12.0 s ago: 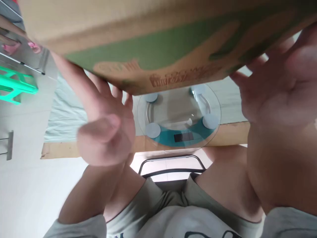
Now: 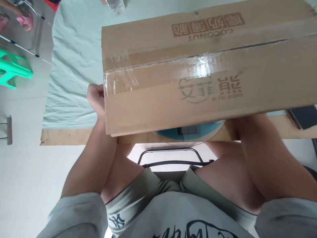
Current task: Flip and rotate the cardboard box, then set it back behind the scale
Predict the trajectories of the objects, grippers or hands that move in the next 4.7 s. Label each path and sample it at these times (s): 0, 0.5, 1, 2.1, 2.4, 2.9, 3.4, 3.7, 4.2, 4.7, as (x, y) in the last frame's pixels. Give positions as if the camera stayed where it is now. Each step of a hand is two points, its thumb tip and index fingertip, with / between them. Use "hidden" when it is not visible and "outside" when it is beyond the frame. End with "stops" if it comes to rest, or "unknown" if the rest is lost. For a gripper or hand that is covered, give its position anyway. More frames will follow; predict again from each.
brown cardboard box with green print: (208, 69) (206, 70) (203, 56) (188, 16) (180, 15) (178, 8) (176, 17) (175, 24) (174, 27) (197, 43)

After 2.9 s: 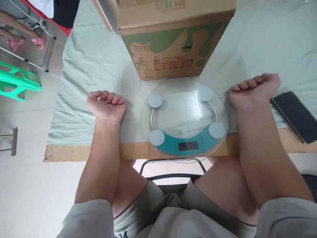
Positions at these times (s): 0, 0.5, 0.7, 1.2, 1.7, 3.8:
brown cardboard box with green print: (176, 36) (175, 43) (174, 50) (173, 52) (196, 90) (213, 107)
left hand: (105, 88)/(102, 101) (131, 53)/(127, 33) (119, 58)/(105, 29) (136, 63)/(122, 32) (119, 177)/(132, 99) (101, 157)/(134, 106)

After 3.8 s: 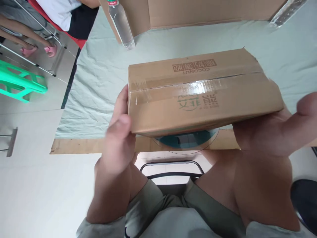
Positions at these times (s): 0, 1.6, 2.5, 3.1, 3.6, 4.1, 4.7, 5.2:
brown cardboard box with green print: (201, 91) (181, 49) (182, 42) (181, 51) (173, 46) (210, 59) (197, 93) (198, 97)
left hand: (128, 112)/(145, 91) (150, 35)/(148, 31) (132, 90)/(117, 107) (154, 53)/(139, 29) unknown
right hand: (296, 87)/(239, 83) (207, 61)/(215, 39) (234, 83)/(247, 93) (206, 71)/(218, 36) (209, 63)/(222, 20) (266, 132)/(296, 72) (256, 119)/(251, 111) (234, 96)/(234, 96)

